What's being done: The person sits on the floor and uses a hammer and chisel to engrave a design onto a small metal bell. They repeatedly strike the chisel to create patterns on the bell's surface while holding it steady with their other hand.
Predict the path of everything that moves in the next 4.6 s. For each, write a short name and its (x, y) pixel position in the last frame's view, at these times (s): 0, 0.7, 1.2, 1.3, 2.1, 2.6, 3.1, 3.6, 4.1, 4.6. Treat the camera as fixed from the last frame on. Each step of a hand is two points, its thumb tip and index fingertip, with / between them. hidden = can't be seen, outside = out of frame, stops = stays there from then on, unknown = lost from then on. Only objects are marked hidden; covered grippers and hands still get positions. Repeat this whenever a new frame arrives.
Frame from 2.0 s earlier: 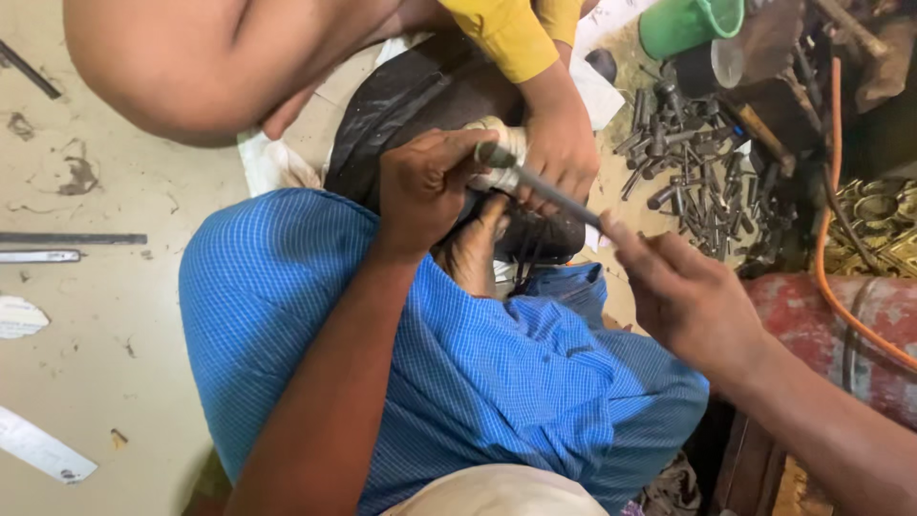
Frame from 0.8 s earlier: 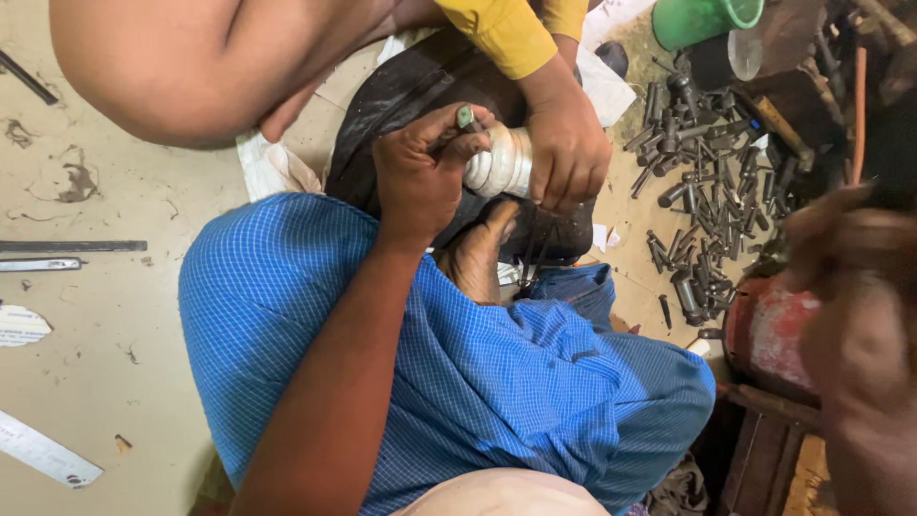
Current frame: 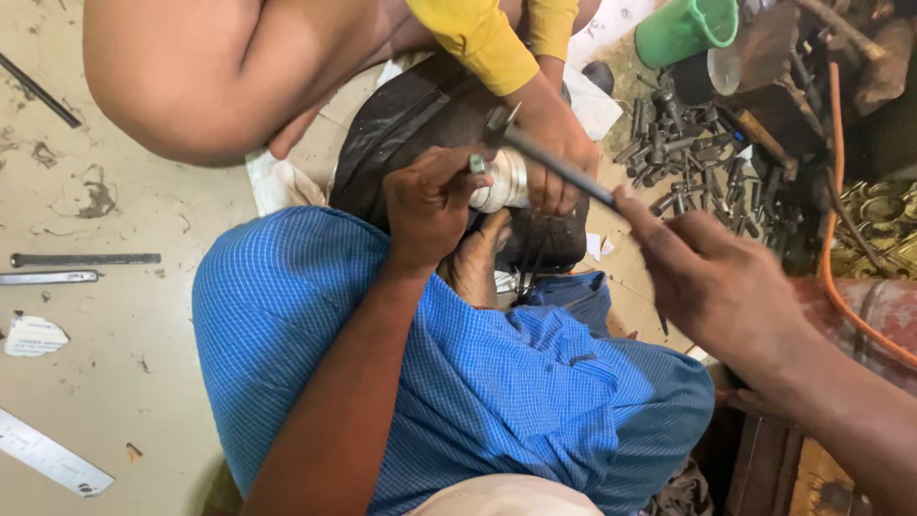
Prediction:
hammer with dark handle: (576, 178) (582, 235) (562, 251) (594, 282) (715, 207) (599, 219) (593, 286) (592, 299) (592, 314) (657, 244)
short steel chisel: (476, 169) (490, 195) (485, 211) (496, 191) (474, 161) (492, 171) (385, 121) (439, 134) (432, 116) (447, 90)
engraved silver metal bell: (516, 181) (516, 181) (516, 181) (516, 181) (516, 181) (516, 181) (516, 181) (508, 157) (500, 151) (499, 156)
left hand: (490, 167)/(490, 151) (479, 188)/(494, 166) (468, 200)/(499, 172) (475, 210)/(502, 180) (467, 164)/(486, 143) (473, 176)/(495, 157) (416, 117)/(410, 104) (456, 137)/(446, 124) (451, 119)/(443, 109) (470, 100)/(460, 83)
right hand: (659, 247)/(647, 201) (637, 283)/(640, 264) (621, 309)/(617, 282) (621, 311)/(619, 289) (668, 278)/(666, 238) (629, 280)/(639, 240) (591, 315)/(598, 287) (508, 189)/(582, 124) (540, 193)/(603, 134) (650, 260)/(653, 254)

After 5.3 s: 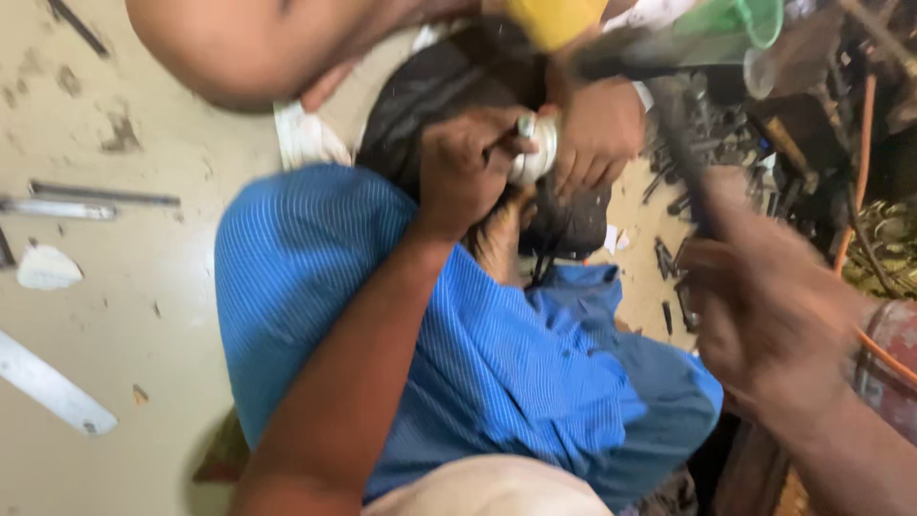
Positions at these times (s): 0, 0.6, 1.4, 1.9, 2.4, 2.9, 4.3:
hammer with dark handle: (685, 158) (710, 206) (707, 222) (824, 182) (628, 209) (832, 142) (604, 219)
short steel chisel: (520, 133) (532, 154) (538, 164) (533, 138) (535, 170) (505, 81) (527, 167)
left hand: (516, 143)/(525, 125) (515, 161)/(531, 147) (543, 150)/(544, 136) (549, 146)/(542, 131) (533, 166)/(547, 148) (526, 98)/(516, 89) (529, 171)/(545, 136)
right hand: (658, 256)/(646, 173) (676, 290)/(682, 241) (695, 280)/(717, 234) (759, 263)/(803, 208) (664, 278)/(666, 224) (795, 219)/(827, 156) (632, 281)/(635, 244)

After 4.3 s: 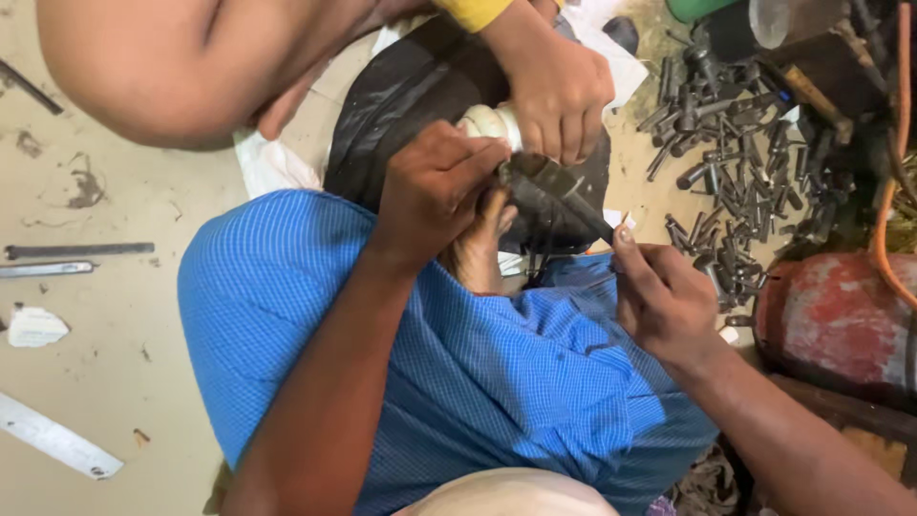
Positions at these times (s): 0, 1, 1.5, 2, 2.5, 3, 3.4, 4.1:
hammer with dark handle: (585, 215) (590, 292) (577, 297) (566, 303) (569, 307) (569, 303) (574, 295) (580, 298)
engraved silver metal bell: (502, 132) (502, 132) (502, 132) (522, 150) (514, 200) (485, 189) (492, 179) (498, 122)
left hand: (503, 174)/(510, 139) (312, 152)/(310, 146) (356, 130)/(344, 47) (487, 175)/(476, 80) (481, 234)/(492, 131) (492, 225)/(460, 128) (495, 220)/(471, 104) (516, 150)/(461, 80)
right hand: (635, 269)/(628, 233) (611, 293)/(597, 268) (576, 280)/(569, 256) (553, 287)/(552, 262) (547, 295)/(550, 267) (552, 293)/(553, 267) (566, 291)/(564, 269) (575, 294)/(568, 277)

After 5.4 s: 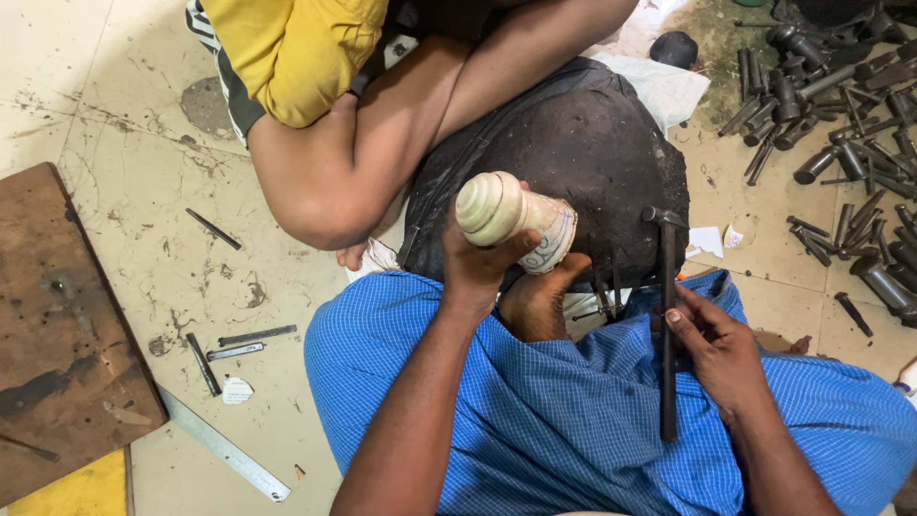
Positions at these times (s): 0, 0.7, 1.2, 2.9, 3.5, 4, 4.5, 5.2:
hammer with dark handle: (668, 322) (649, 309) (649, 309) (649, 309) (625, 290) (646, 293) (679, 280) (709, 273)
left hand: (539, 235)/(504, 184) (514, 241)/(476, 208) (532, 243)/(503, 174) (191, 312)/(170, 295) (280, 298)/(260, 285) (341, 239)/(342, 227) (413, 206)/(411, 206) (429, 170)/(422, 150)
right hand: (670, 316)/(674, 289) (599, 310)/(629, 235) (515, 272)/(560, 200) (703, 287)/(709, 270) (667, 315)/(674, 304) (659, 318)/(663, 312) (651, 326)/(651, 313) (691, 297)/(676, 301)

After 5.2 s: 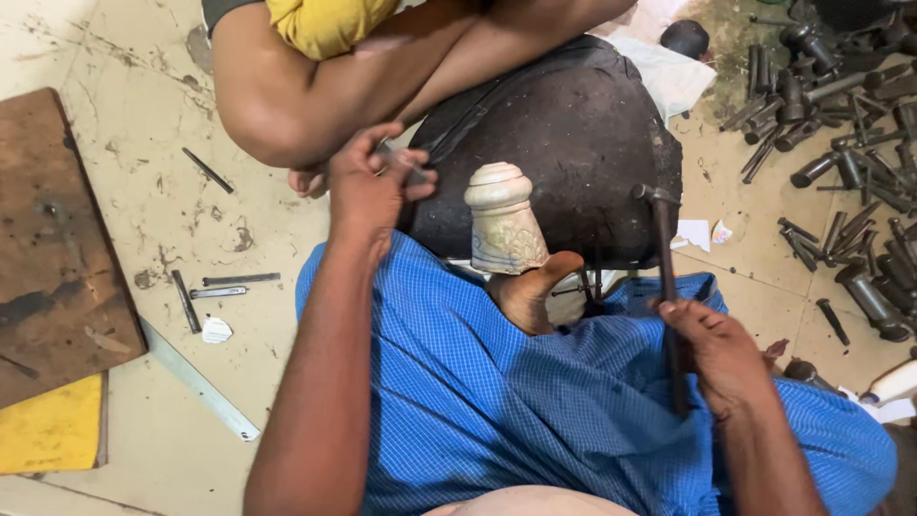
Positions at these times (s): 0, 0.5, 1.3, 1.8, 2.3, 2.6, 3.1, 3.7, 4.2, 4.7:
hammer with dark handle: (669, 294) (688, 227) (572, 191) (717, 179) (710, 190) (706, 197) (705, 205) (681, 199) hidden hidden
short steel chisel: (401, 168) (493, 157) (508, 158) (508, 147) (520, 149) (522, 153) (528, 149) (486, 147) (505, 155) (515, 157)
left hand: (407, 150)/(402, 128) (504, 169)/(504, 160) (515, 171)/(516, 152) (512, 167)/(512, 146) (523, 164)/(514, 156) (524, 165)/(513, 162) (528, 161)/(503, 167) (495, 152)/(493, 143) (511, 166)/(516, 152) (519, 169)/(522, 157)
right hand: (668, 304)/(653, 306) (724, 309)/(720, 282) (667, 274)/(651, 204) (737, 234)/(727, 193) (701, 263)/(695, 224) (728, 251)/(724, 198) (730, 252)/(740, 199) (728, 277)/(734, 218) (740, 234)/(741, 162) (707, 217)/(702, 161)

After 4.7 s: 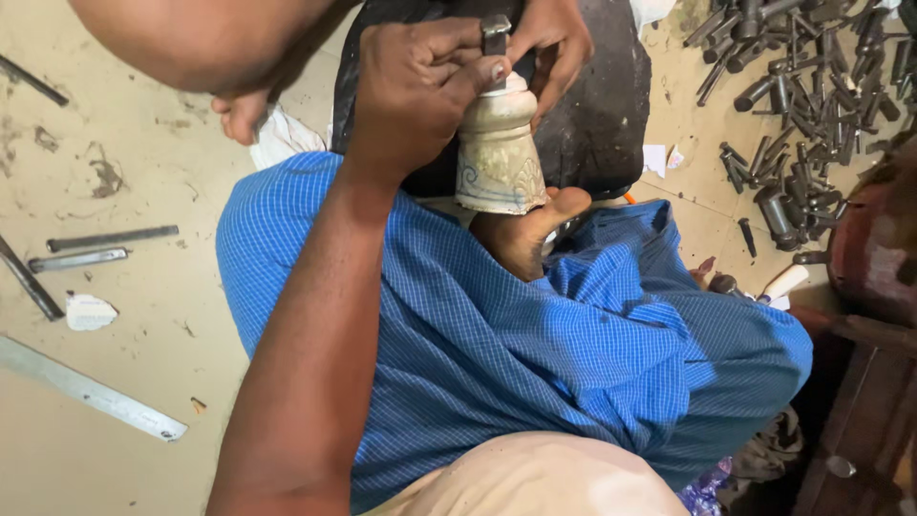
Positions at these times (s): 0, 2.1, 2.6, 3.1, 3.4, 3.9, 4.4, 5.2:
hammer with dark handle: hidden (727, 166) (660, 163) (748, 170) (603, 121) (597, 104) (645, 192) (711, 135)
short steel chisel: (494, 43) hidden hidden hidden hidden outside outside (455, 25)
engraved silver metal bell: (499, 148) (499, 148) (499, 148) (499, 148) (471, 139) (460, 146) (445, 148) (437, 154)
right hand: (757, 148)/(765, 69) (732, 207)/(748, 159) (699, 201)/(716, 156) (677, 234)/(683, 218) (580, 186)/(573, 175) (573, 177)/(556, 162) (605, 277)/(599, 270) (713, 275)/(740, 198)

